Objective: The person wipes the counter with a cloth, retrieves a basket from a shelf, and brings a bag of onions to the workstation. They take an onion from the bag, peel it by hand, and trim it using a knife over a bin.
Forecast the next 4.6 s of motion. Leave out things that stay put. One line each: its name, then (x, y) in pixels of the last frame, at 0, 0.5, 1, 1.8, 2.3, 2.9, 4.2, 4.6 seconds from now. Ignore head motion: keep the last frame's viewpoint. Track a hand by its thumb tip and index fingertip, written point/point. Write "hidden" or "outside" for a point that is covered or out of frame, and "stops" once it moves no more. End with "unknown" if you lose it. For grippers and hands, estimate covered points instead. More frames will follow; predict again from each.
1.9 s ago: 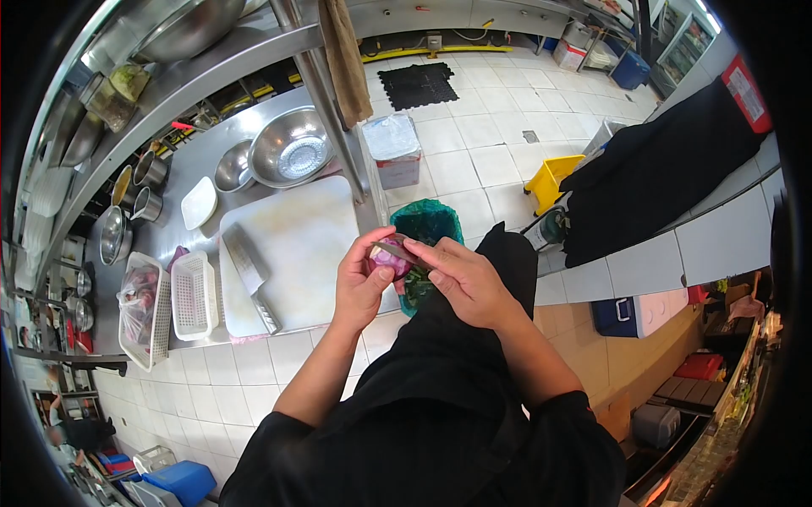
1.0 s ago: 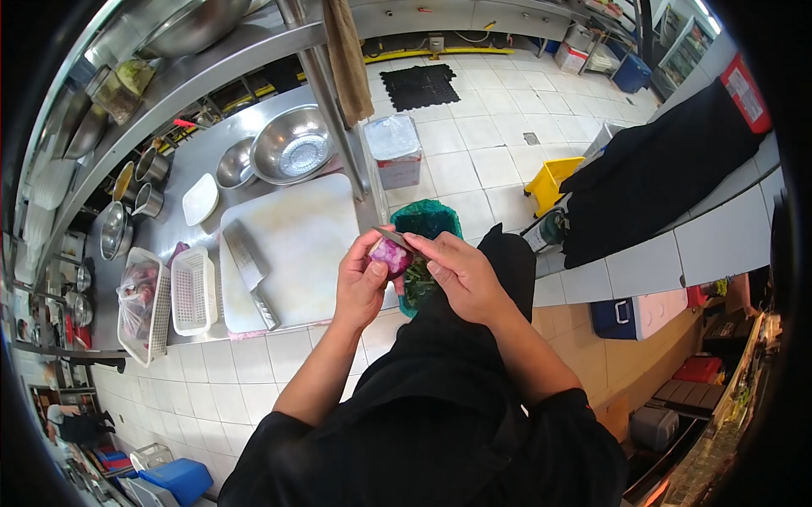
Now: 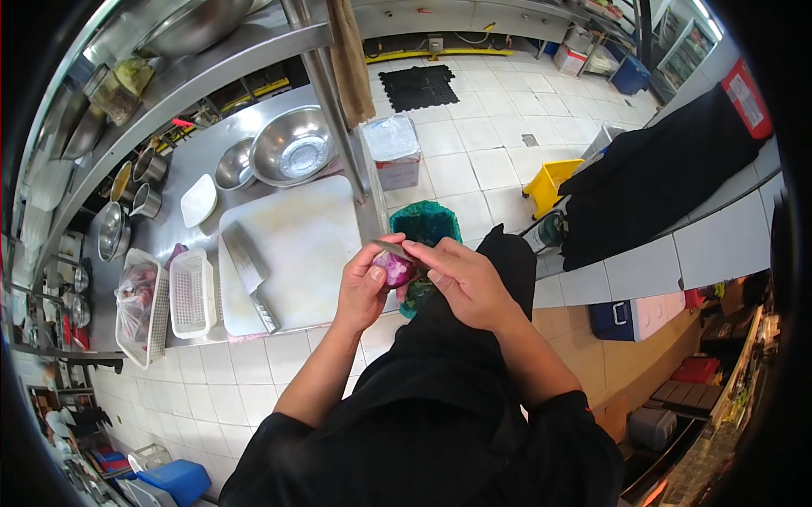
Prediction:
red onion: (393, 267) (392, 266) (390, 261) (395, 264) (387, 255) (396, 259) (358, 257) (360, 256)
small paring knife: (405, 253) (401, 264) (408, 262) (423, 228) (400, 257) (411, 240) (420, 237) (420, 241)
left hand: (376, 264)/(399, 234) (375, 266)/(396, 234) (375, 264)/(391, 230) (392, 275)/(393, 231) (379, 259)/(383, 222) (386, 266)/(388, 229) (356, 254)/(349, 241) (355, 253)/(349, 240)
right hand: (433, 269)/(410, 238) (430, 278)/(403, 247) (435, 271)/(409, 235) (451, 245)/(429, 216) (433, 270)/(406, 233) (440, 257)/(414, 227) (425, 239)/(427, 223) (432, 232)/(427, 234)

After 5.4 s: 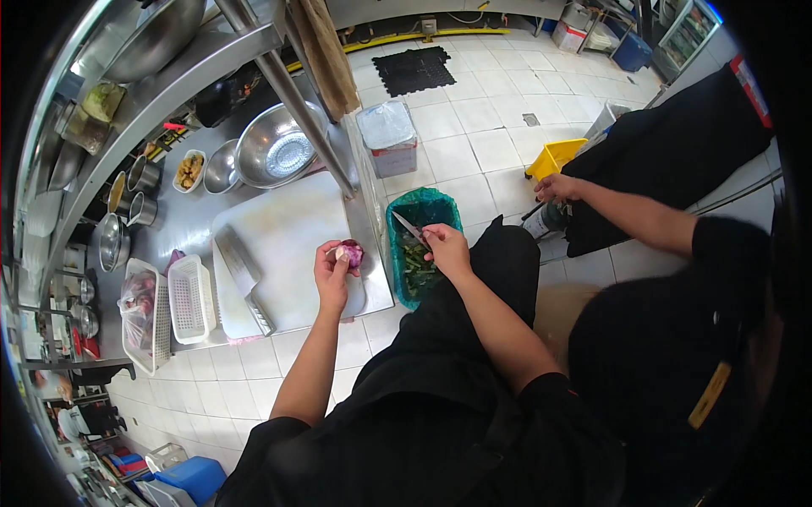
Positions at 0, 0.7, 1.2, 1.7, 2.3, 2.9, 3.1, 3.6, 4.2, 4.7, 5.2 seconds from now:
red onion: (350, 255) (349, 254) (349, 253) (351, 253) (350, 254) (351, 254) (351, 253) (350, 253) (363, 256) (365, 262) (369, 267)
small paring knife: (416, 233) (424, 230) (419, 231) (417, 233) (421, 234) (424, 232) (428, 229) (410, 235) (383, 264) (386, 268) (396, 265)
left hand: (344, 251)/(339, 238) (342, 249)/(339, 238) (343, 249)/(339, 238) (344, 249)/(340, 238) (344, 249)/(340, 238) (344, 248)/(341, 238) (344, 248)/(340, 238) (341, 248)/(340, 235) (374, 271)/(358, 226) (372, 277)/(360, 229) (369, 283)/(364, 231)
right hand: (428, 228)/(423, 226) (431, 226)/(425, 220) (426, 241)/(422, 227) (426, 244)/(420, 218) (428, 231)/(422, 220) (433, 229)/(430, 226) (432, 228)/(430, 227) (418, 244)/(422, 229) (401, 276)/(387, 244) (404, 283)/(388, 252) (412, 280)/(396, 251)

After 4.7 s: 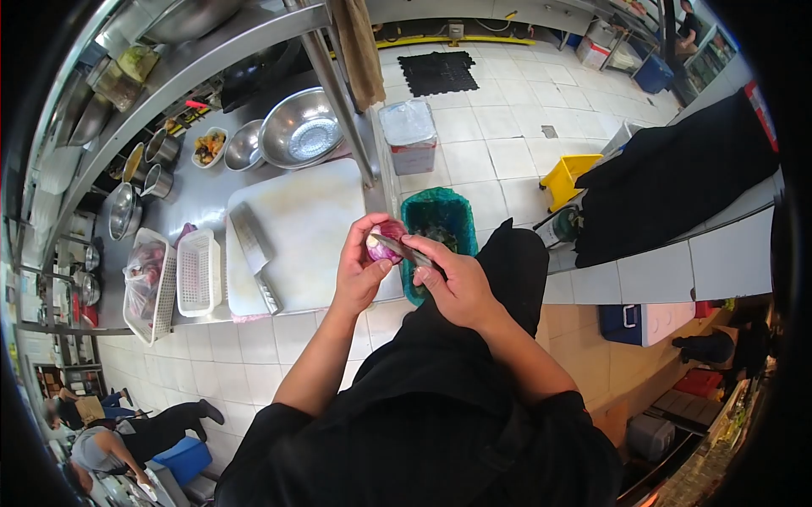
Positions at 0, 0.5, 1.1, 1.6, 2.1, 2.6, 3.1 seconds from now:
small paring knife: (406, 251) (416, 247) (431, 236) (420, 252) (424, 246) (410, 245) (423, 236)
left hand: (392, 257)/(383, 211) (389, 262)/(388, 213) (396, 265)/(397, 213) (407, 265)/(401, 212) (403, 266)/(396, 214) stops
right hand: (422, 267)/(410, 235) (430, 263)/(418, 234) (450, 254)/(437, 221) (444, 267)/(423, 232) (444, 263)/(425, 225) (437, 260)/(415, 230) (447, 254)/(427, 223)

